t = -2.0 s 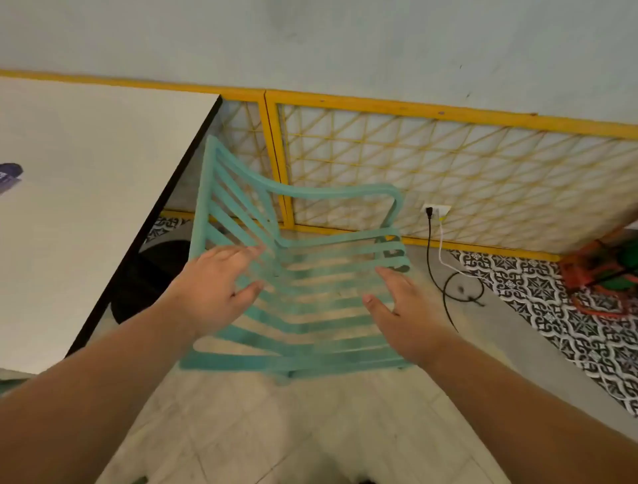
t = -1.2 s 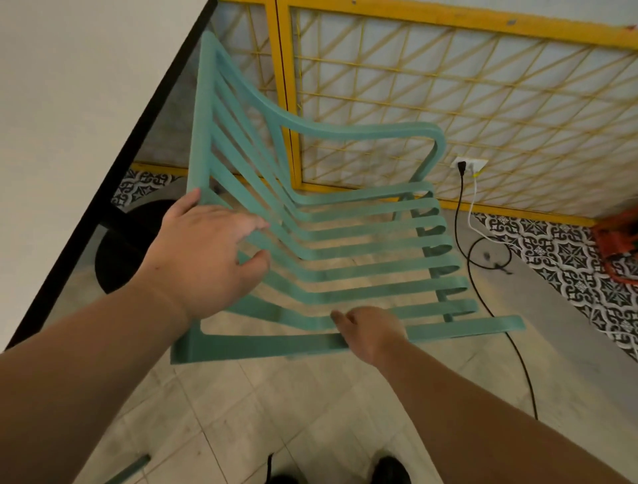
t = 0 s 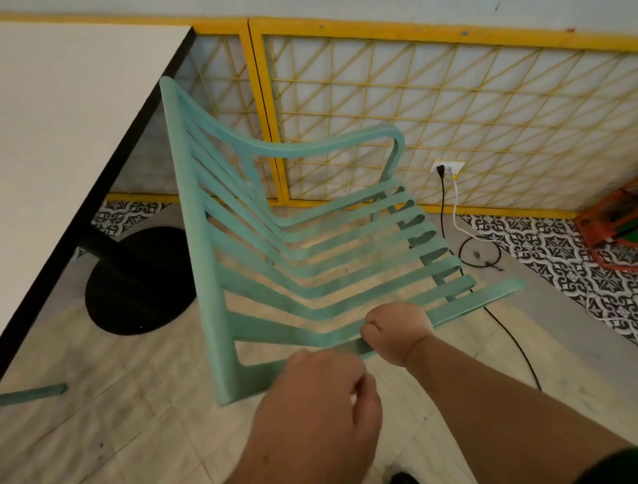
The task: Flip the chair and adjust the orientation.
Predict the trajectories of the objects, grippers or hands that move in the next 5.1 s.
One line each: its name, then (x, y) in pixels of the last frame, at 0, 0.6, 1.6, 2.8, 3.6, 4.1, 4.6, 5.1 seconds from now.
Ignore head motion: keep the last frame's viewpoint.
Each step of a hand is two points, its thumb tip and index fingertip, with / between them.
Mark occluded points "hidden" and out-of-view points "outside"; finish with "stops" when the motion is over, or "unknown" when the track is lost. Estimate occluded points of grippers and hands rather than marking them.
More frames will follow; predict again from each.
mint green slatted armchair: (304, 267) (304, 266) (348, 251) (335, 242) (331, 253) (337, 251) (328, 245) (335, 241)
left hand: (371, 375)/(343, 387) (250, 247)/(212, 248) (350, 265)/(324, 296) (293, 209)/(252, 231) (329, 257)/(288, 300) (271, 290)/(209, 284) (267, 300)/(201, 296) (268, 292)/(206, 288)
right hand: (365, 323)/(384, 337) (371, 316)/(388, 328) (410, 272)/(423, 287) (356, 301)/(409, 337) (443, 310)/(488, 317) (459, 309)/(499, 312) (440, 294)/(471, 311) (344, 263)/(404, 301)

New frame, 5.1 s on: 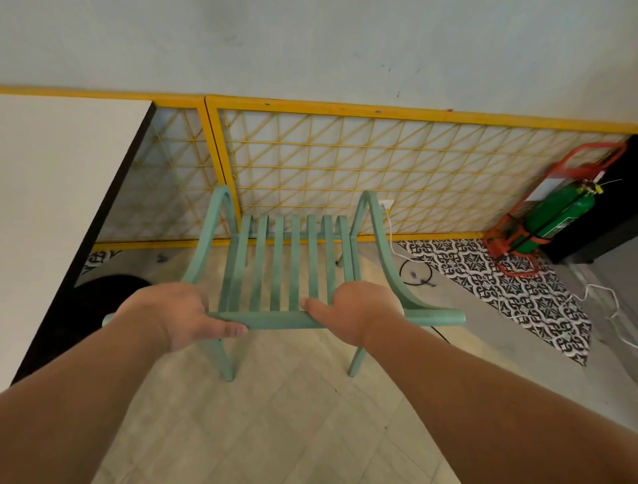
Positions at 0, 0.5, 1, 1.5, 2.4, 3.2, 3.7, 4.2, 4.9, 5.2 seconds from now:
mint green slatted armchair: (294, 284) (291, 282) (293, 290) (305, 289) (291, 289) (294, 288) (299, 291) (316, 317) (328, 325) (326, 323)
left hand: (249, 332)/(193, 335) (263, 329)/(193, 343) (297, 342)/(233, 366) (323, 344)/(259, 373) (332, 334)/(275, 365) (278, 360)/(301, 324) (310, 366)/(326, 326) (376, 381)/(400, 357) (396, 375)/(401, 367) (395, 387)/(392, 358)
right hand: (303, 302)/(349, 325) (313, 295)/(357, 313) (337, 292)/(379, 305) (354, 284)/(393, 292) (379, 285)/(431, 273) (386, 271)/(435, 261) (397, 258)/(438, 242) (412, 250)/(444, 225) (399, 304)/(431, 265) (399, 309)/(440, 267)

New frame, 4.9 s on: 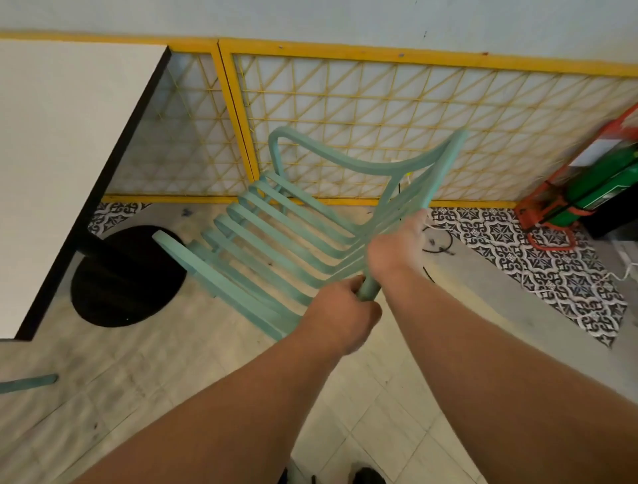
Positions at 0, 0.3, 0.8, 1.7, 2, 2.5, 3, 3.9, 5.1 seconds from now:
mint green slatted armchair: (314, 259) (314, 259) (316, 253) (321, 256) (323, 257) (328, 254) (330, 255) (329, 249) (335, 235)
left hand: (373, 308)/(380, 301) (371, 319)/(375, 296) (320, 314)/(321, 314) (329, 313)/(327, 320) (348, 314)/(348, 322) (363, 301)/(363, 310) (292, 317)/(264, 309) (300, 311)/(276, 303) (293, 276)/(276, 284)
right hand: (389, 245)/(428, 209) (385, 248)/(434, 209) (386, 242)/(428, 202) (405, 232)/(435, 195) (420, 227)/(447, 184) (428, 212)/(447, 180) (433, 209)/(449, 168) (435, 239)/(422, 224) (452, 196)/(441, 188)

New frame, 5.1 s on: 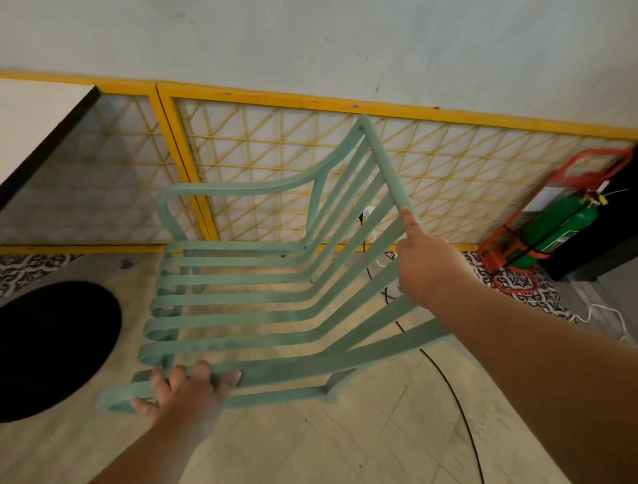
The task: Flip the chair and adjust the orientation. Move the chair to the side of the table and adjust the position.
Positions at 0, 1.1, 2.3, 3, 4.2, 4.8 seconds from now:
mint green slatted armchair: (294, 294) (273, 274) stops
left hand: (230, 366)/(210, 374) (134, 340)/(128, 285) unknown
right hand: (416, 263)/(403, 252) (409, 316)/(430, 266) unknown

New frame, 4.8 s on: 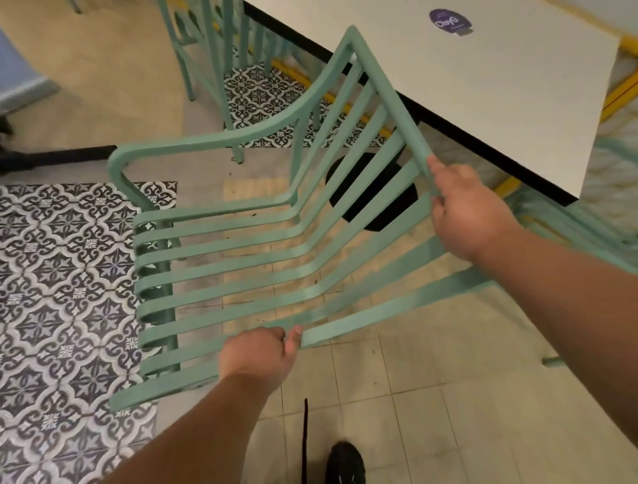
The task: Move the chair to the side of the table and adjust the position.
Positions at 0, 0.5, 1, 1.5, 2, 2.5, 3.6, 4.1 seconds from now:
mint green slatted armchair: (294, 250) (288, 254) (280, 254) (278, 253) (284, 248) (287, 243) (293, 262) (300, 256)
left hand: (297, 327)/(275, 355) (274, 336)/(247, 359) (236, 326)/(209, 341) (282, 312)/(272, 339) (297, 322)/(277, 339) (303, 320)/(277, 334) (250, 332)/(229, 334) (241, 310)/(220, 313)
right hand: (436, 194)/(435, 154) (433, 222)/(439, 177) (406, 244)/(418, 193) (404, 240)/(412, 190) (388, 196)/(411, 145) (388, 111)/(401, 71) (432, 175)/(453, 158) (430, 173)/(467, 141)

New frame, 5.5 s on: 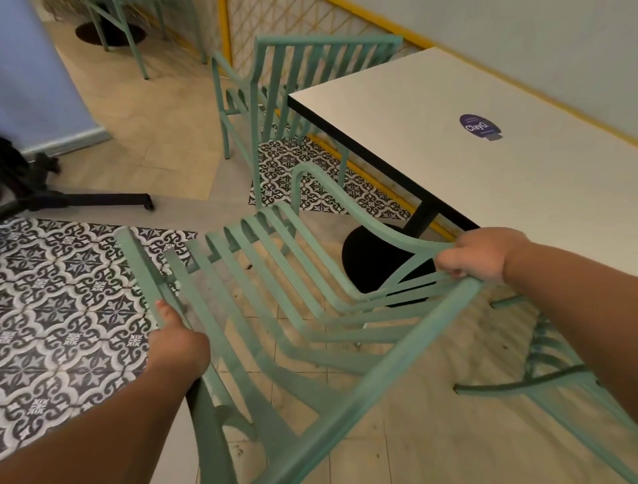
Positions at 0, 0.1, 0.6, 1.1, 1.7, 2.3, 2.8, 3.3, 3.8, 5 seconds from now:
mint green slatted armchair: (304, 324) (302, 322) (287, 318) (284, 313) (284, 310) (287, 315) (272, 306) (278, 297) (281, 296) (265, 315)
left hand: (191, 335)/(154, 298) (188, 329)/(154, 291) (180, 297)/(159, 256) (188, 292)/(170, 258) (325, 366)/(260, 385) (313, 348)/(235, 391) (258, 352)/(179, 379) (227, 318)/(162, 338) (247, 317)/(212, 333) (184, 321)/(144, 326)
right hand: (440, 262)/(469, 278) (444, 271)/(473, 281) (426, 278)/(449, 295) (431, 266)/(441, 290) (417, 256)/(433, 290) (404, 317)/(458, 318) (369, 347)/(438, 353) (343, 351)/(413, 364) (344, 337)/(394, 358) (203, 368)/(232, 364)

